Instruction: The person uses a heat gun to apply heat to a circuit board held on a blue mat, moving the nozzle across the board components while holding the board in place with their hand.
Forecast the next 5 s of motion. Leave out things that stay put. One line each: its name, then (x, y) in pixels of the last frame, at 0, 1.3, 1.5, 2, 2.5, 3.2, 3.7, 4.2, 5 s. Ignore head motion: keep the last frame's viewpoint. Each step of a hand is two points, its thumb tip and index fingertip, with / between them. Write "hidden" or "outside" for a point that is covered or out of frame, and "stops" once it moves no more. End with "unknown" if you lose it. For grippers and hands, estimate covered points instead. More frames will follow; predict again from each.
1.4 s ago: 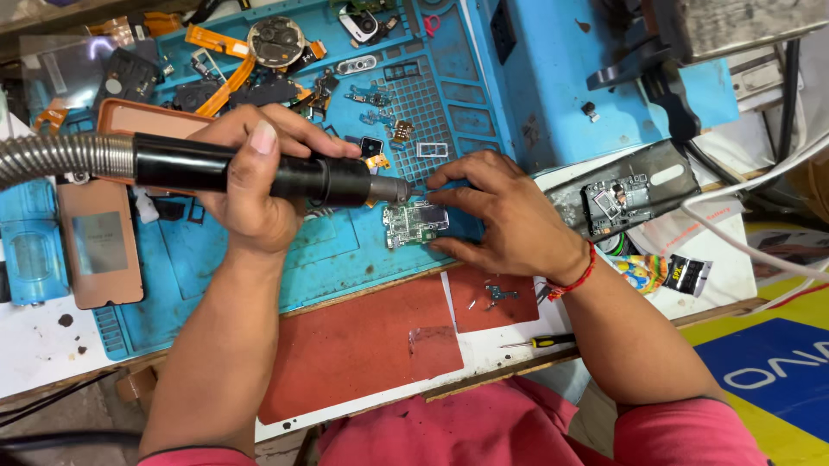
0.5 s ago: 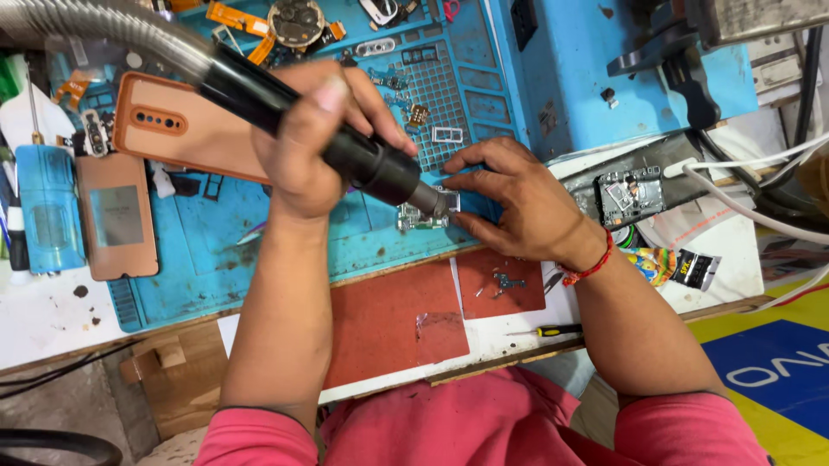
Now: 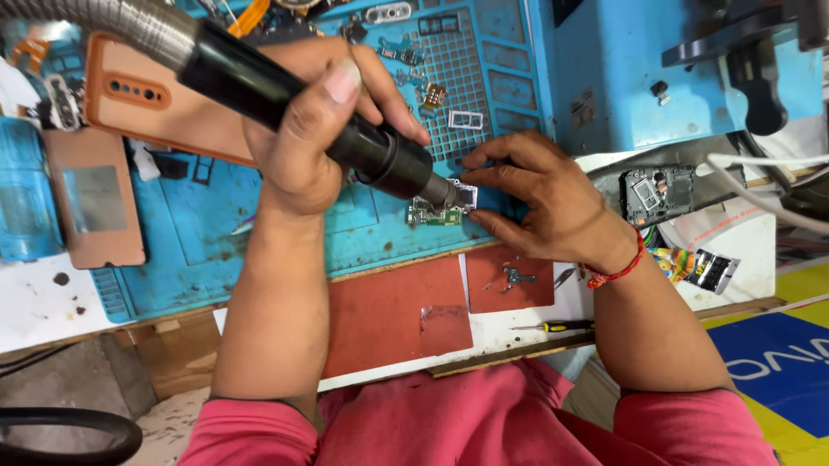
black heat gun with hose: (317, 119) (318, 182) (322, 177) (266, 253) (283, 243) (288, 248) (289, 246) (277, 248) (291, 253)
left hand: (337, 84)/(356, 130) (330, 142)/(351, 174) (342, 146)/(353, 174) (223, 213)/(274, 221) (264, 197)/(301, 208) (266, 202)/(312, 218) (272, 200)/(311, 215) (255, 201)/(301, 212) (266, 215)/(311, 219)
right hand: (479, 220)/(468, 181) (484, 331)/(520, 344) (471, 357)/(500, 366) (468, 270)/(482, 243) (455, 281)/(473, 228) stops

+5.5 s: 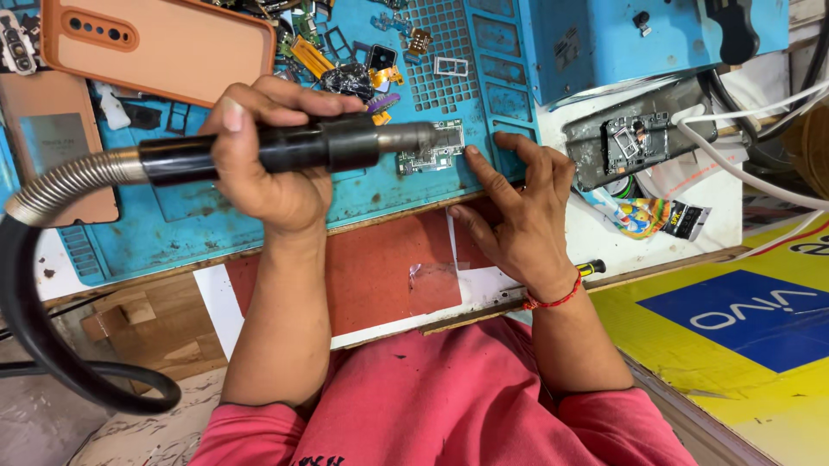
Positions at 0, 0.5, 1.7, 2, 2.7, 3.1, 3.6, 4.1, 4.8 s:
black heat gun with hose: (275, 149) (291, 154) (287, 156) (297, 160) (278, 158) (286, 151) (303, 162) (315, 176) (306, 160)
left hand: (230, 108)/(293, 122) (252, 111)/(309, 130) (250, 110)/(304, 132) (262, 115)/(313, 133) (252, 123)/(311, 131) (250, 107)/(310, 126) (275, 125)/(321, 137) (291, 125)/(332, 146) (276, 108)/(322, 126)
right hand: (454, 209)/(469, 153) (452, 211)/(465, 153) (482, 184)/(480, 126) (468, 167)/(465, 126) (468, 162)/(457, 127) (471, 157)/(458, 125) (470, 163)/(461, 127) stops

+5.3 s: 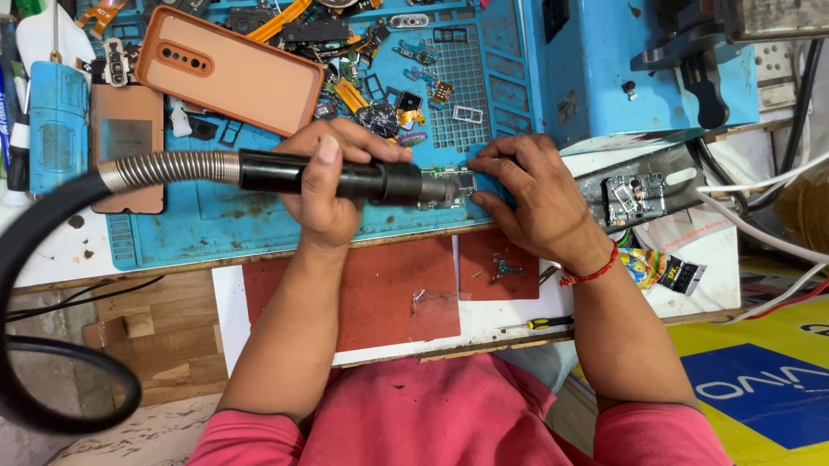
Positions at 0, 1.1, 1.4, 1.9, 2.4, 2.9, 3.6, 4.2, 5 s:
black heat gun with hose: (337, 179) (325, 171) (328, 173) (328, 175) (325, 171) (329, 167) (332, 181) (329, 180) (307, 171)
left hand: (327, 144)/(357, 157) (312, 139)/(348, 154) (323, 143)/(352, 157) (314, 145)/(353, 159) (310, 137)/(349, 154) (317, 133)/(353, 154) (320, 150)/(354, 166) (308, 133)/(350, 152) (286, 142)/(323, 164)

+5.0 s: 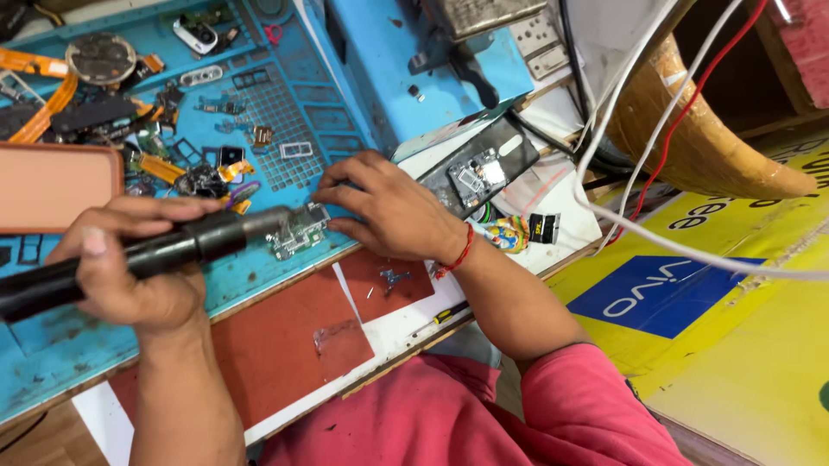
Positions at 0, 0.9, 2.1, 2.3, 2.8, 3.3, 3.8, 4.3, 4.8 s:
black heat gun with hose: (143, 259) (145, 274) (170, 257) (178, 272) (162, 259) (161, 269) (167, 263) stops
left hand: (99, 240)/(164, 246) (96, 251)/(169, 245) (130, 237)/(192, 230) (141, 248)/(204, 244) (136, 235)/(187, 230) (133, 235)/(191, 235) (138, 230)/(195, 227) (125, 223)/(185, 220) (133, 231)/(190, 224)
right hand: (335, 230)/(317, 197) (339, 230)/(318, 199) (350, 220)/(329, 193) (350, 221)/(329, 193) (351, 220)/(328, 193) (350, 222)/(325, 196) (350, 223)/(326, 197) (351, 222)/(330, 197) (353, 216)/(329, 189)

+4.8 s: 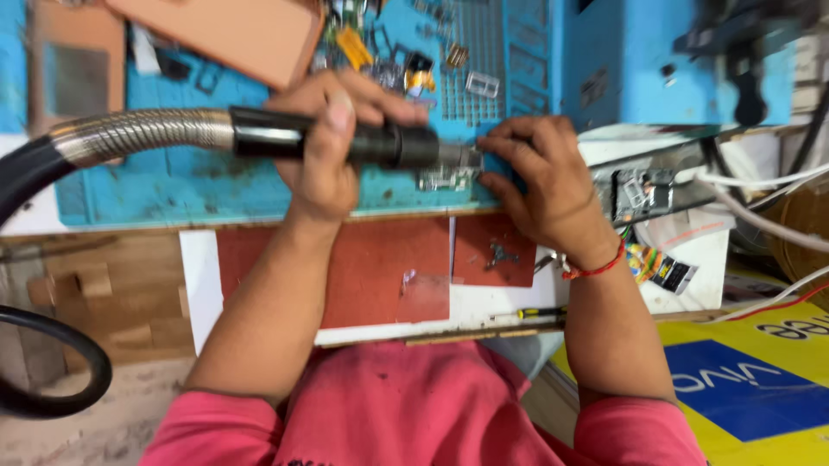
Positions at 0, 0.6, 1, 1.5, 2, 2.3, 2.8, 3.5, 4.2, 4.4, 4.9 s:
left hand: (339, 94)/(373, 113) (332, 79)/(368, 104) (348, 98)/(378, 120) (332, 89)/(372, 115) (333, 91)/(368, 113) (345, 95)/(375, 118) (348, 98)/(377, 122) (351, 100)/(376, 122) (334, 87)/(372, 110) (329, 100)/(369, 125) (325, 103)/(366, 128)

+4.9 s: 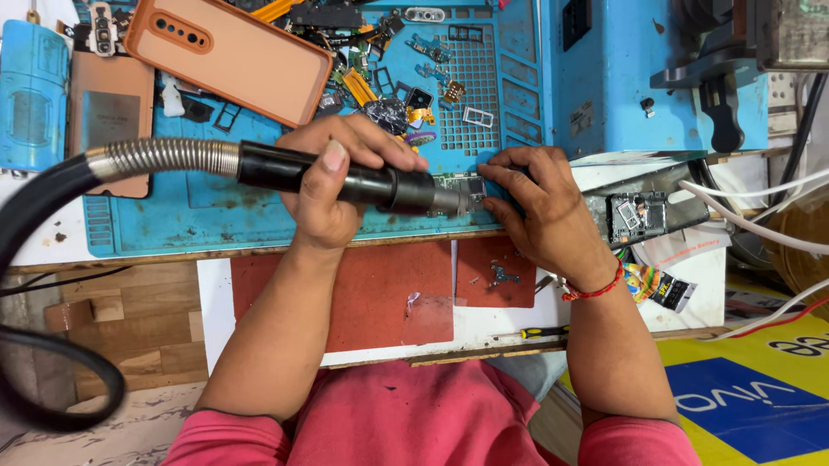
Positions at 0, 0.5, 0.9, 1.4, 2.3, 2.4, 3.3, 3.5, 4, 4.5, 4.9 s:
black heat gun with hose: (342, 179) (346, 184) (339, 168) (340, 166) (400, 252) (404, 248) (348, 172) (362, 181) (355, 180) (312, 160) (364, 180)
left hand: (338, 140)/(374, 159) (347, 147)/(381, 165) (338, 120)/(371, 145) (335, 119)/(367, 140) (478, 283)/(488, 216) (490, 275)/(499, 198) (421, 135)/(430, 151) (441, 157)/(441, 160) (436, 156)/(432, 156) (378, 125)/(374, 133) (441, 166)/(429, 168)
right hand: (491, 201)/(485, 168) (492, 202)/(486, 168) (490, 202)/(486, 171) (490, 203)/(484, 170) (453, 244)/(462, 202) (454, 243)/(472, 199) (484, 204)/(479, 165) stops

